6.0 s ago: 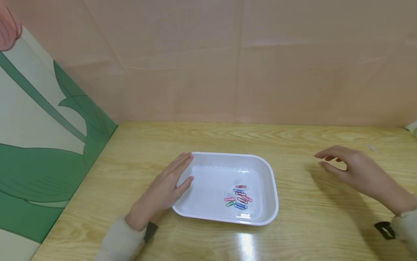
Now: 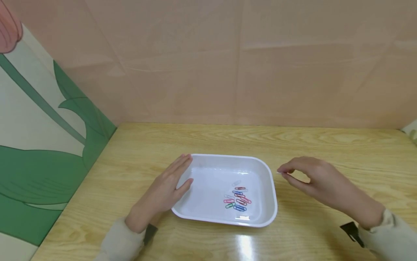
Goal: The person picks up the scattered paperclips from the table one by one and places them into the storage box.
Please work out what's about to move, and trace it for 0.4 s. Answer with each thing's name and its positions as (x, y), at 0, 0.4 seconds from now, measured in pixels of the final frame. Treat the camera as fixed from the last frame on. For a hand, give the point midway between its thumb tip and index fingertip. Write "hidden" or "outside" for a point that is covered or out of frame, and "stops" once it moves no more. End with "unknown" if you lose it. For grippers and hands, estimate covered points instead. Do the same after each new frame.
white paperclip: (281, 173) (268, 176)
right hand: (290, 176) (276, 178)

